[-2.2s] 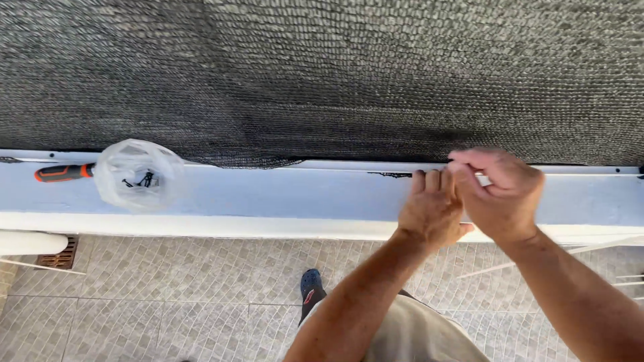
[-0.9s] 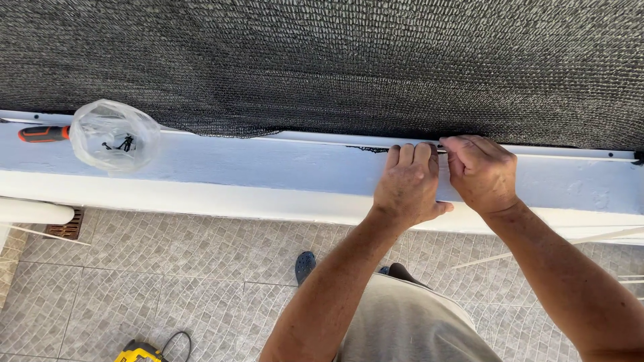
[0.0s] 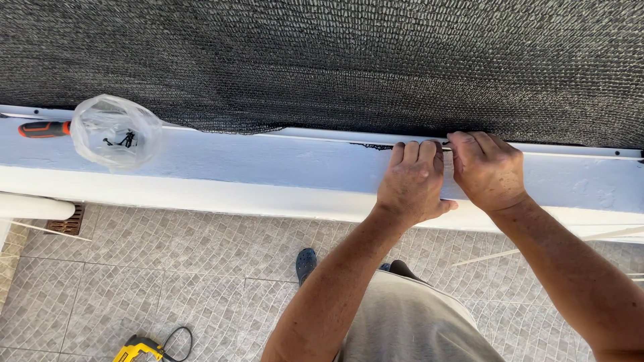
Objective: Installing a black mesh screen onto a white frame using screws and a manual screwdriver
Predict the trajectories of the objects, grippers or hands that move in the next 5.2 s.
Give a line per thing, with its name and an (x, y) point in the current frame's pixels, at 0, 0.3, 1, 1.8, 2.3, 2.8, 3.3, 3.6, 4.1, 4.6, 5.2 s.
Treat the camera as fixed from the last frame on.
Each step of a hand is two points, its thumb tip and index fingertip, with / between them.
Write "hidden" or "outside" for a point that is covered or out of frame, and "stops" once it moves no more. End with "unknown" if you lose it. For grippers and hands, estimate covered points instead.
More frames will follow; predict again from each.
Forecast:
left hand: (446, 205)/(434, 152) (448, 205)/(434, 156) (453, 206)/(438, 147) (452, 203)/(436, 156) (453, 204)/(435, 154) (453, 203)/(434, 155) (461, 207)/(432, 155) (431, 165)/(431, 159) (427, 155)/(430, 157) stops
right hand: (457, 139)/(457, 144) (454, 138)/(459, 142) (450, 134)/(467, 154) (458, 142)/(446, 136) (461, 138)/(449, 136) (462, 138)/(448, 136) (462, 139)/(450, 136) (462, 141)/(451, 138) (462, 141)/(458, 147) stops

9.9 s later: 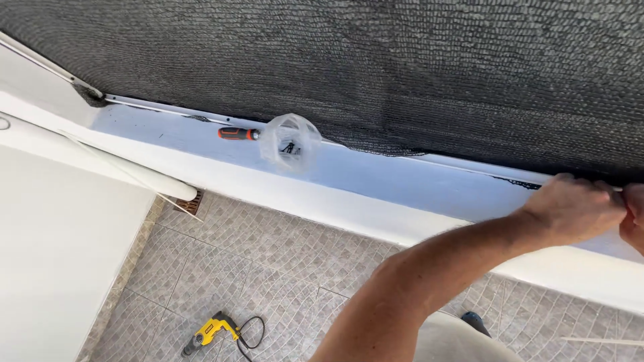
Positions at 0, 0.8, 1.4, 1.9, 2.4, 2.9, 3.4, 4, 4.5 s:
orange and black screwdriver: (238, 134) (238, 134) (212, 121) (577, 164) outside outside outside outside outside

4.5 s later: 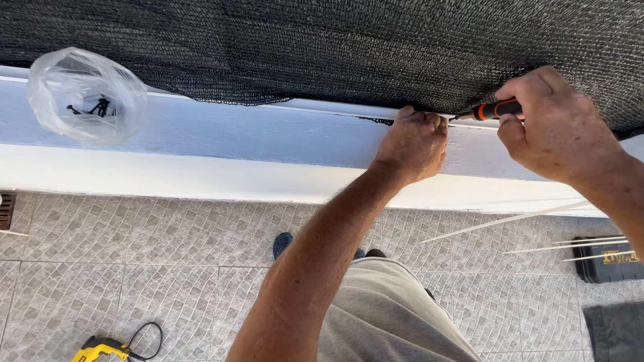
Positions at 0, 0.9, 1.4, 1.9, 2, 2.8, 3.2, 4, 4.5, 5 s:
orange and black screwdriver: (498, 109) (494, 107) (493, 109) (491, 110) (490, 112) (488, 108) stops
right hand: (509, 119)/(506, 92) (496, 113)/(503, 93) (500, 120)/(498, 99) (494, 122)/(493, 97) (496, 123)/(493, 98) (487, 118)/(496, 95) (487, 122)/(487, 96) (486, 112)/(499, 96) (491, 119)/(488, 94) (484, 111)/(495, 96)

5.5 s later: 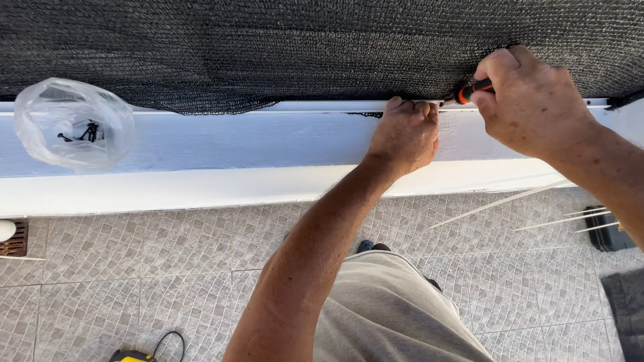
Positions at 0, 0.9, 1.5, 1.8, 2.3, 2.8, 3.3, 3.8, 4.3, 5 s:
right hand: (477, 98)/(482, 78) (476, 98)/(483, 75) (482, 102)/(485, 79) (467, 96)/(505, 78) (469, 95)/(508, 78) (465, 90)/(502, 83) (464, 88)/(499, 89) (471, 98)/(498, 91) (465, 90)/(506, 88) (478, 93)/(519, 91)

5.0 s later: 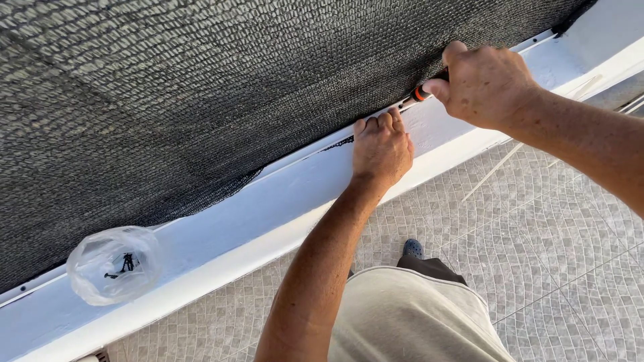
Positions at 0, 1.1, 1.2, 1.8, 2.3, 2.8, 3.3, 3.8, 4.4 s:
orange and black screwdriver: (428, 87) (421, 85) (421, 85) (452, 97) (416, 126) (266, 227) (101, 299) outside outside
clear plastic bag of screws: (115, 264) (115, 264) (115, 264) (115, 264) (115, 264) (102, 286) outside outside outside
small black screw: (401, 107) (400, 106) (401, 105) (335, 143) hidden hidden hidden hidden hidden
left hand: (406, 137)/(392, 111) (406, 136)/(393, 111) (408, 135)/(394, 109) (341, 176)/(335, 156) (187, 283)/(151, 287) (68, 307)/(74, 306) outside outside outside
right hand: (426, 85)/(461, 66) (415, 92)/(446, 69) (417, 92)/(445, 69) (436, 101)/(455, 106) (400, 132)/(414, 145) (262, 242)/(272, 225) (108, 314)/(120, 290) outside outside

